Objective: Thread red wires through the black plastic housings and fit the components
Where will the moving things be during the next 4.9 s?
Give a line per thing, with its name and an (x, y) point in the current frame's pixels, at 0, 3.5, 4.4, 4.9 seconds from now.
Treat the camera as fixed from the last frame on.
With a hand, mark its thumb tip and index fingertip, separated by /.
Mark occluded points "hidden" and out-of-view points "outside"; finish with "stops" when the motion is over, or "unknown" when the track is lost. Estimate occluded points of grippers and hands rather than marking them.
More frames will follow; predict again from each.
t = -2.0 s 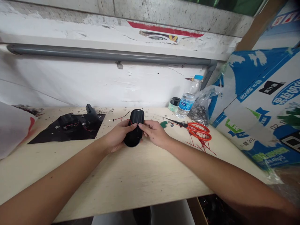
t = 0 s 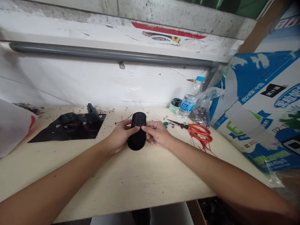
black plastic housing with red wires: (93, 114) (131, 104) (146, 132) (143, 136)
left hand: (144, 127)/(141, 124) (124, 123)/(135, 119) (134, 125)/(135, 119) (140, 121)/(142, 121)
right hand: (140, 127)/(144, 133) (198, 167)/(189, 161) (142, 122)/(143, 117) (139, 126)/(140, 118)

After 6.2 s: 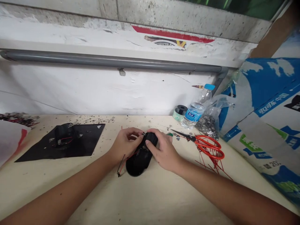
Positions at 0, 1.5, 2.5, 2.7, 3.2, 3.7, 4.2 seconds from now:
black plastic housing with red wires: (142, 154) (141, 159) (141, 162) (140, 163) (141, 163) (140, 165) (141, 165)
left hand: (145, 136)/(144, 136) (148, 138)/(145, 142) (149, 142)/(146, 144) (149, 142)/(147, 146) (147, 141)/(147, 146) stops
right hand: (148, 142)/(147, 133) (153, 136)/(152, 136) (148, 143)/(146, 142) (148, 143)/(145, 142) (148, 144)/(146, 145) (148, 144)/(148, 147) (148, 144)/(148, 148)

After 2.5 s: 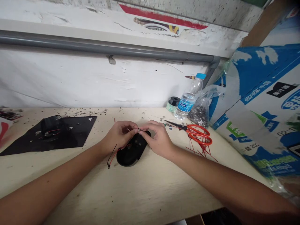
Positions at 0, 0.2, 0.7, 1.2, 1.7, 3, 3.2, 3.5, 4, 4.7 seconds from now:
left hand: (140, 130)/(138, 133) (140, 130)/(139, 135) (139, 130)/(139, 135) (138, 131)/(139, 136) (138, 131)/(139, 137) (140, 131)/(137, 139) (140, 131)/(138, 140) (140, 130)/(140, 135) (139, 131)/(138, 137) (140, 128)/(139, 135)
right hand: (140, 132)/(137, 131) (140, 132)/(137, 131) (140, 133)/(138, 134) (140, 133)/(140, 136) (140, 133)/(140, 137) (141, 134)/(140, 138) (141, 134)/(140, 139) (141, 132)/(140, 134) (140, 134)/(139, 137) (140, 133)/(140, 125)

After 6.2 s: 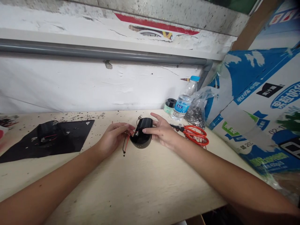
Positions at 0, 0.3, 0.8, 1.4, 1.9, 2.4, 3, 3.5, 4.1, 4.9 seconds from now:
left hand: (132, 126)/(135, 130) (129, 125)/(133, 131) (130, 123)/(133, 132) (134, 128)/(138, 130) (136, 127)/(139, 130) (133, 125)/(137, 130) (133, 129)/(137, 128) (138, 131)/(140, 131) (138, 132)/(140, 132) (137, 135)/(141, 137)
right hand: (143, 130)/(148, 114) (143, 130)/(139, 127) (144, 121)/(136, 126) (143, 124)/(139, 127) (142, 123)/(139, 127) (142, 124)/(138, 127) (142, 124)/(138, 127) (141, 125)/(139, 125) (141, 126)/(138, 126) (139, 127)/(136, 128)

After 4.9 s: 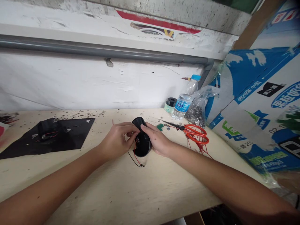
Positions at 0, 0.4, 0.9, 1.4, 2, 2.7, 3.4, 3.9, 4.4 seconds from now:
left hand: (138, 133)/(142, 135) (137, 134)/(141, 135) (137, 134)/(142, 135) (139, 134)/(144, 133) (140, 129)/(142, 125) (140, 133)/(141, 126) (140, 133)/(138, 121) (140, 133)/(138, 121) (137, 130)/(140, 126)
right hand: (140, 125)/(137, 126) (140, 125)/(138, 127) (140, 125)/(138, 127) (141, 124)/(139, 125) (141, 130)/(140, 125) (139, 133)/(139, 127) stops

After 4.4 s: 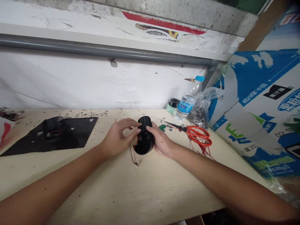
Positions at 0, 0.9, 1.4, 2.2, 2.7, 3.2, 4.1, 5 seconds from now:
left hand: (140, 130)/(142, 126) (142, 131)/(143, 137) (142, 132)/(143, 136) (142, 129)/(138, 122) (143, 132)/(138, 121) (143, 133)/(144, 131) (144, 135)/(145, 130) (143, 136)/(145, 131)

